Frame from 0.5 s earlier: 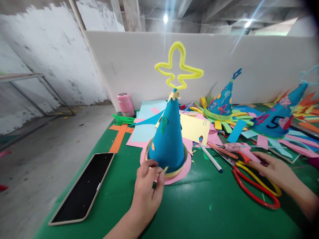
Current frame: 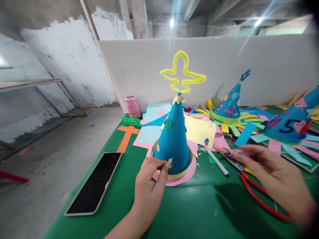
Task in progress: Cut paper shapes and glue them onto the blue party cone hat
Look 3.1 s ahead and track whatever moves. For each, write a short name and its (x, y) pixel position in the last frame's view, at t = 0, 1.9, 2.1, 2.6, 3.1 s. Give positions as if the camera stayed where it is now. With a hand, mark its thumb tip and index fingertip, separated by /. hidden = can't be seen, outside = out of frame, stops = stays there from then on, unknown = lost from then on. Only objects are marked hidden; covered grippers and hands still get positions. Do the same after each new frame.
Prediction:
small yellow paper crescent: (170, 163) (177, 145) (175, 145) stops
right hand: (243, 159)/(242, 151) (183, 142)/(180, 144) (182, 142)/(178, 144) stops

